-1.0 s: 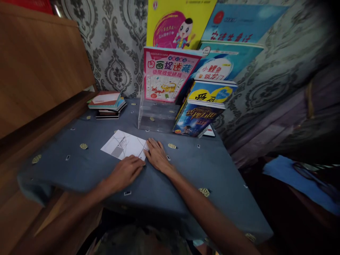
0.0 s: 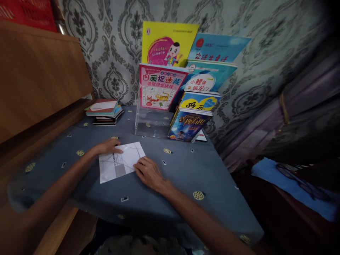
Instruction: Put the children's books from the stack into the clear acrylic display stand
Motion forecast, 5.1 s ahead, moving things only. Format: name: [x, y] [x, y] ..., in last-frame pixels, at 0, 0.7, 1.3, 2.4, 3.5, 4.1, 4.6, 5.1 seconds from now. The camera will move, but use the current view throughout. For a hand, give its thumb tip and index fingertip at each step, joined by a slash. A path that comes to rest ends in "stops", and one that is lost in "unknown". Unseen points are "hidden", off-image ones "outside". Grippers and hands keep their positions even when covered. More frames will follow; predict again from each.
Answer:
white booklet with gray line pattern: [122, 161] [133, 164] [132, 165] [134, 182] [144, 172] [141, 154] [144, 143] [153, 115]
left hand: [123, 150]/[116, 149] [132, 181]/[133, 175] [121, 161]/[122, 153] [128, 200]/[138, 186] [129, 171]/[126, 176] unknown
right hand: [134, 168]/[134, 171] [150, 149]/[145, 149] [140, 177]/[139, 165] [145, 186]/[144, 174] [161, 180]/[154, 177] [159, 163]/[155, 165] [160, 149]/[155, 149] [169, 120]/[165, 121]

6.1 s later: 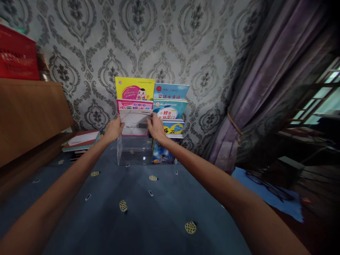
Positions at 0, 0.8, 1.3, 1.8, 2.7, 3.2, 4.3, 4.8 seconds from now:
red-brown picture puzzle book: [83, 139] [83, 139] [83, 139] [83, 139] [83, 139] [81, 140] [83, 145] [96, 188]
left hand: [123, 124]/[122, 121] [124, 122]/[118, 119] [125, 122]/[118, 119] [125, 122]/[118, 118] [100, 142]/[95, 135] [85, 151]/[85, 143] [85, 155]/[85, 155] [103, 210]/[105, 206]
right hand: [148, 119]/[147, 115] [148, 123]/[148, 113] [149, 123]/[150, 112] [148, 117]/[148, 110] [146, 121]/[148, 116] [132, 169]/[132, 169] [130, 180]/[129, 181] [130, 181]/[129, 181]

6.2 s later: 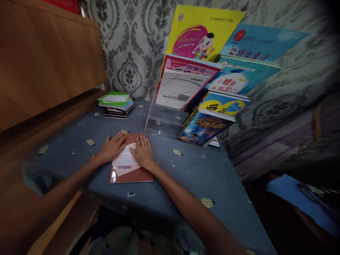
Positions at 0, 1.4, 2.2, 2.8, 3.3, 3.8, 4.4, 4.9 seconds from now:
red-brown picture puzzle book: [130, 157] [153, 174] [159, 190] [185, 153] [163, 167] [158, 168] [158, 166] [162, 171]
left hand: [124, 144]/[126, 137] [129, 201]/[139, 173] [122, 193]/[136, 179] [157, 142]/[153, 138] [149, 153]/[145, 146] [148, 147]/[149, 145] [148, 147]/[150, 143] [166, 203]/[181, 205]
right hand: [130, 147]/[137, 138] [155, 182]/[156, 166] [171, 215]/[163, 199] [203, 161]/[191, 162] [176, 155]/[175, 158] [151, 153]/[145, 144] [169, 153]/[165, 145] [168, 152]/[165, 145]

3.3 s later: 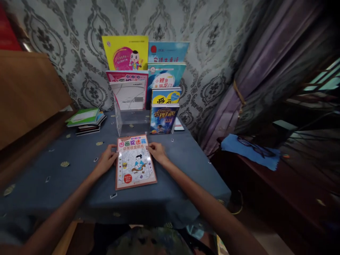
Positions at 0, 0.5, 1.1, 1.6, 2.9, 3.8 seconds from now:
left hand: [121, 153]/[118, 150] [122, 149]/[124, 148] [123, 149]/[125, 146] [145, 189]/[157, 186] [125, 166]/[125, 156] [125, 166]/[124, 156]
right hand: [147, 148]/[147, 150] [127, 153]/[120, 148] [142, 148]/[139, 143] [142, 148]/[138, 143] [138, 187]/[137, 165] [135, 172]/[140, 159]

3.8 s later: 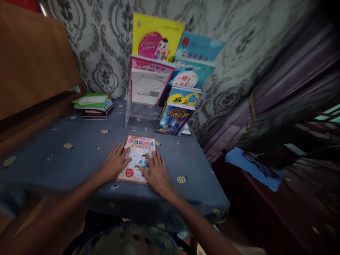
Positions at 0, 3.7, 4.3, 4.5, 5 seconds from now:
red-brown picture puzzle book: [137, 159] [149, 73] [150, 61] [151, 60] [150, 70]
right hand: [139, 167]/[145, 155] [162, 87]/[169, 70] [164, 81]/[174, 58] [164, 80]/[176, 57] [163, 87]/[171, 66]

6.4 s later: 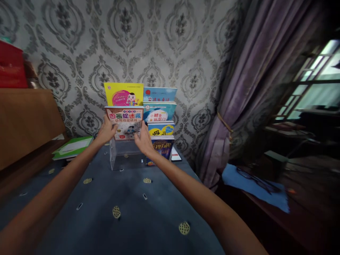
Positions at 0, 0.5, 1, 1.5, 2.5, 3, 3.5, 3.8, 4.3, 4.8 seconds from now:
green book with white panel: [74, 146] [74, 146] [74, 146] [74, 146] [76, 145] [77, 145] [77, 145] [75, 148] [75, 161] [82, 186]
left hand: [116, 125]/[111, 118] [119, 136]/[115, 129] unknown
right hand: [134, 134]/[140, 120] [129, 191]/[123, 179] [129, 193]/[123, 191] [130, 194]/[123, 192] [129, 193]/[123, 191] [131, 193]/[124, 191] [130, 192]/[124, 192] stops

